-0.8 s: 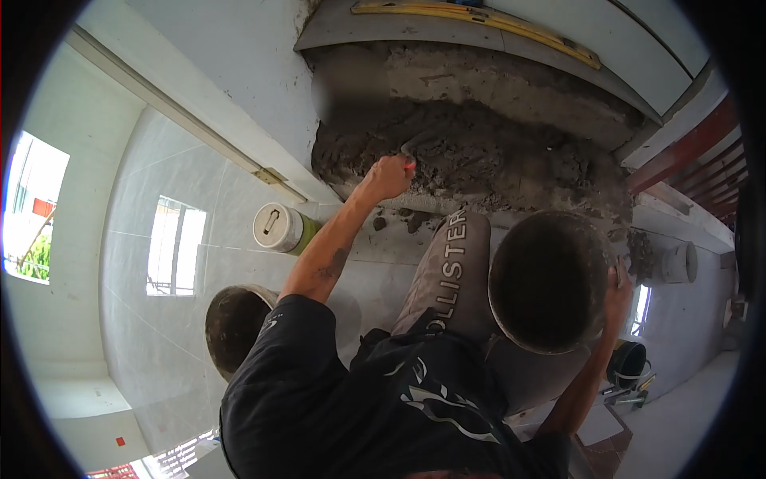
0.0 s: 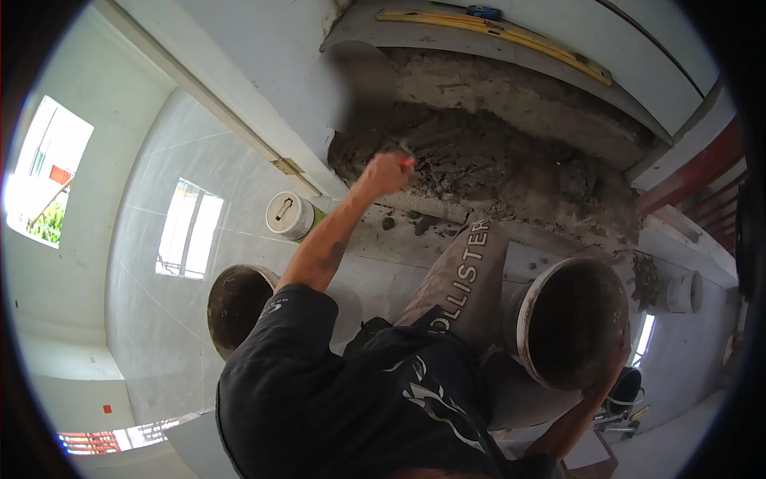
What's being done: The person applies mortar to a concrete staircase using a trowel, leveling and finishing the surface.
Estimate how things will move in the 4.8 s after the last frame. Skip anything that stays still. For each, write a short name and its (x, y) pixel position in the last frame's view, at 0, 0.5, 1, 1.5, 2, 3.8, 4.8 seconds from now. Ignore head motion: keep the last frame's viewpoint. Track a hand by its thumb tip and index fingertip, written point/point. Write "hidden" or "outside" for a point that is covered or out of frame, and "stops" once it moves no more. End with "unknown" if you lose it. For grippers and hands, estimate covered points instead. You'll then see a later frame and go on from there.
trowel with orange handle: (407, 159) (389, 171) (355, 169) (412, 164) (355, 151) (528, 321) (549, 337)
mortar-stained white bucket: (570, 323) (572, 328) (571, 327) (572, 327) (571, 327) (553, 318) (581, 326)
left hand: (412, 168)/(405, 163) (391, 177)/(386, 169) (360, 172)/(355, 165) (424, 157)/(416, 169) (359, 142)/(356, 156) (484, 322)/(495, 315) (549, 359)/(533, 329)

